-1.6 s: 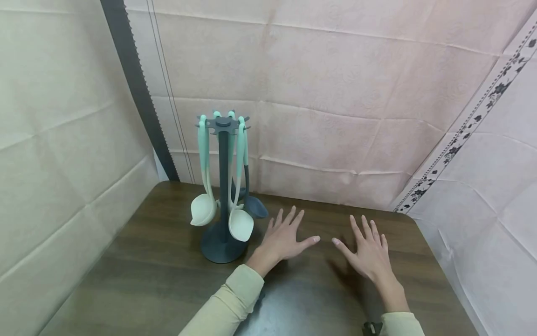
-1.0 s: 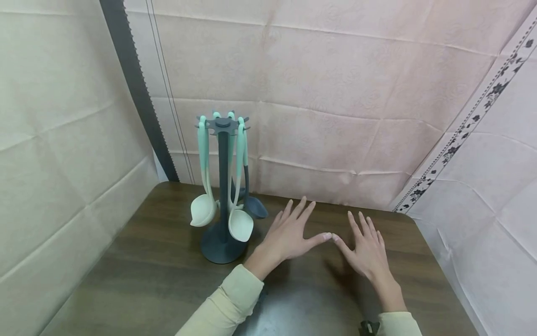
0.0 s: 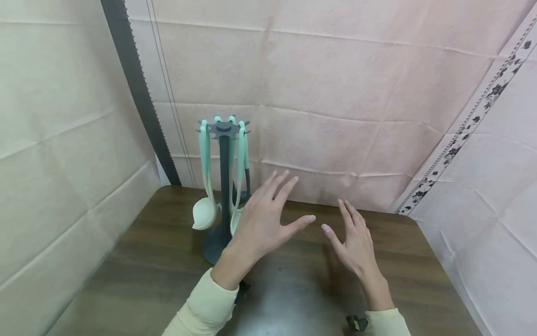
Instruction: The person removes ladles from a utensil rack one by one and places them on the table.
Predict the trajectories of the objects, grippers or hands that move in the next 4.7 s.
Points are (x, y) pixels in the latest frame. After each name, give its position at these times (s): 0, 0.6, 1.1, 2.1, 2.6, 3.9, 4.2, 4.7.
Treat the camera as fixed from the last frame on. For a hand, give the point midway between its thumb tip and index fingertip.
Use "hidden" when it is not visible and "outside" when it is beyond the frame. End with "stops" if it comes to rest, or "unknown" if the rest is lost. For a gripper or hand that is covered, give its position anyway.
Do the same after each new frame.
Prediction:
left hand: (303, 199) (261, 177) (204, 141) (219, 120) stops
right hand: (330, 214) (315, 208) (305, 201) (271, 179) (251, 164) (236, 137) stops

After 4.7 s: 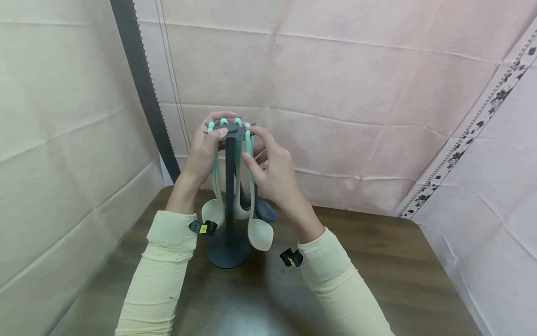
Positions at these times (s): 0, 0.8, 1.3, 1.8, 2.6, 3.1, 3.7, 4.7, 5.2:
white ladle with mint handle: (253, 196) (255, 198) (256, 199) (263, 197) stops

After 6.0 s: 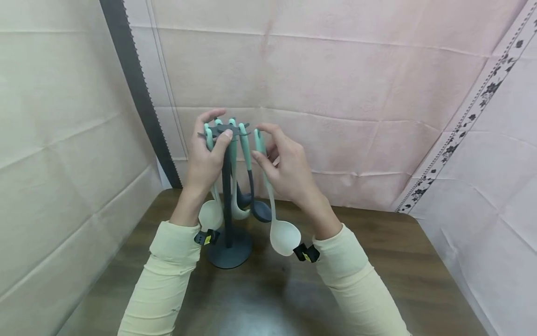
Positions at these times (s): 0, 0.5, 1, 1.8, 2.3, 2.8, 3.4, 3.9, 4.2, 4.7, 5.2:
white ladle with mint handle: (272, 198) (277, 194) (294, 197) (311, 201) (323, 200) (335, 205) (345, 212) (353, 216) (359, 218) (368, 224) (376, 229)
right hand: (254, 141) (264, 142) (279, 142) (298, 146) (315, 146) (328, 149) (342, 154) (351, 158) (357, 161) (367, 165) (374, 171)

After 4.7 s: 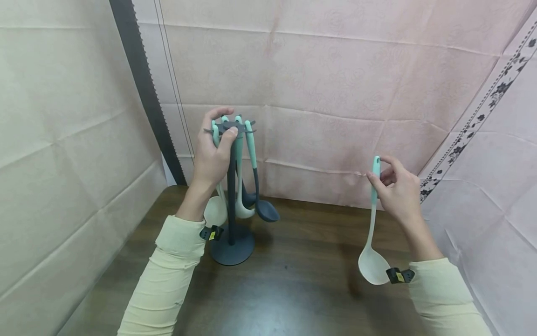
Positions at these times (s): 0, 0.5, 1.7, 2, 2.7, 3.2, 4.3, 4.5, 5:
white ladle with mint handle: (372, 224) (379, 228) (398, 250) (404, 256) (417, 271) (426, 278) (435, 290) stops
right hand: (372, 165) (379, 170) (398, 190) (401, 196) (407, 211) (413, 223) (416, 246) (415, 250) (416, 255)

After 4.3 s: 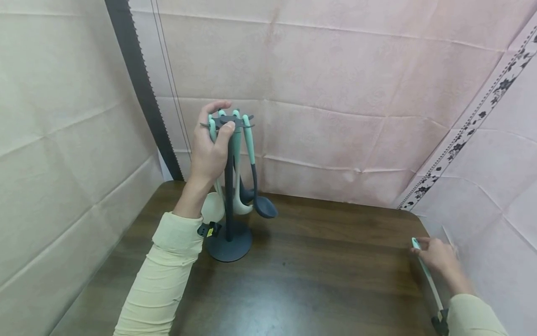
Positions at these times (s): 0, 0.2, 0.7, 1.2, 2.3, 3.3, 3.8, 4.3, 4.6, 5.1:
left hand: (227, 114) (227, 114) (227, 114) (228, 113) (228, 113) (228, 115) (229, 113) (224, 103) (216, 102) (228, 109)
right hand: (413, 243) (412, 247) (413, 252) (414, 253) (413, 249) (397, 223) (378, 207) (352, 191) (337, 185) (306, 173)

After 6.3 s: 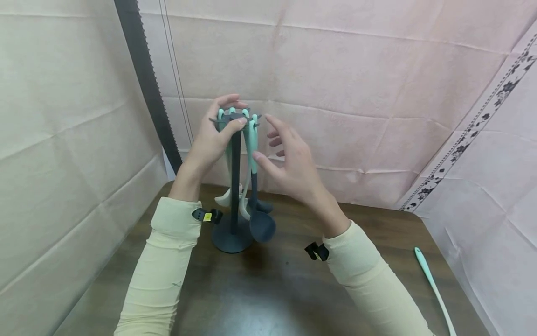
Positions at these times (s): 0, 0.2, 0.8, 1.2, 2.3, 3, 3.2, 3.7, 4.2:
dark gray ladle with mint handle: (254, 186) (254, 186) (252, 188) (254, 188) (268, 186) (273, 185) (271, 185) (277, 186) (285, 185)
right hand: (258, 135) (253, 133) (246, 135) (247, 137) (252, 137) (255, 136) (255, 135) (260, 135) (271, 131)

